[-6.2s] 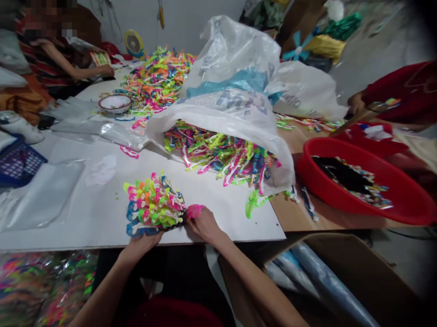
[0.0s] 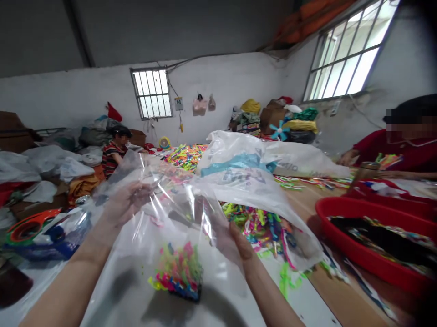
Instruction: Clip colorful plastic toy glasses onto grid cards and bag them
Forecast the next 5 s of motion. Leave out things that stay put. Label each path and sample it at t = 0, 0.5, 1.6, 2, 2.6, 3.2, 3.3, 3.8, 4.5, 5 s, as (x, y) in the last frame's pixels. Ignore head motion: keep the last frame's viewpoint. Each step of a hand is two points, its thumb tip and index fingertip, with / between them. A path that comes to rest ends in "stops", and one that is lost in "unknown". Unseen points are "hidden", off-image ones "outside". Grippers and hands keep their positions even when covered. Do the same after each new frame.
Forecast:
black grid card of colorful toy glasses: (178, 272) (178, 272) (178, 272) (178, 272) (187, 307) (189, 303) (189, 307) (187, 320) (159, 261) (123, 265)
clear plastic bag: (171, 236) (210, 205) (206, 217) (188, 219) (183, 255) (186, 264) (186, 271) (181, 285) (170, 275) (137, 274)
left hand: (144, 185)/(145, 187) (153, 177)/(153, 179) (187, 212)/(191, 208) (177, 224)/(172, 227) (177, 304)/(180, 283) (168, 293)/(173, 282) (168, 308)/(171, 295) outside/(172, 305) (146, 266)/(145, 273) (103, 269)/(102, 268)
right hand: (229, 221)/(211, 218) (273, 181)/(266, 198) (232, 237)/(224, 230) (207, 213)/(207, 215) (204, 282)/(199, 272) (212, 289)/(205, 276) (214, 305)/(207, 287) (211, 324)/(206, 301) (195, 262)/(202, 271) (151, 232)/(154, 235)

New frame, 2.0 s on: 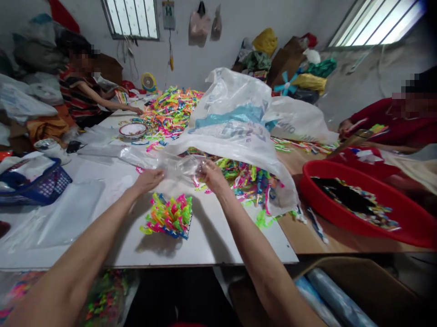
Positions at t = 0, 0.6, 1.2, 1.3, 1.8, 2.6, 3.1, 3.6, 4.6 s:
black grid card of colorful toy glasses: (169, 216) (178, 249) (179, 244) (178, 246) (177, 256) (147, 218) (94, 224) (76, 188) (81, 209)
clear plastic bag: (179, 173) (171, 205) (175, 212) (174, 218) (170, 229) (160, 227) (119, 230) (110, 207) (116, 220)
left hand: (166, 178)/(160, 181) (166, 243)/(169, 227) (158, 235)/(162, 226) (158, 245)/(161, 235) (165, 261)/(162, 243) (131, 220)/(132, 226) (71, 227)/(72, 225) (101, 223)/(101, 194) (106, 202)/(103, 217)
right hand: (200, 167)/(200, 169) (192, 227)/(188, 219) (199, 230)/(193, 222) (200, 241)/(194, 229) (197, 255)/(193, 240) (188, 215)/(194, 222) (135, 185)/(139, 187) (124, 187)/(125, 189) (126, 179)/(126, 182)

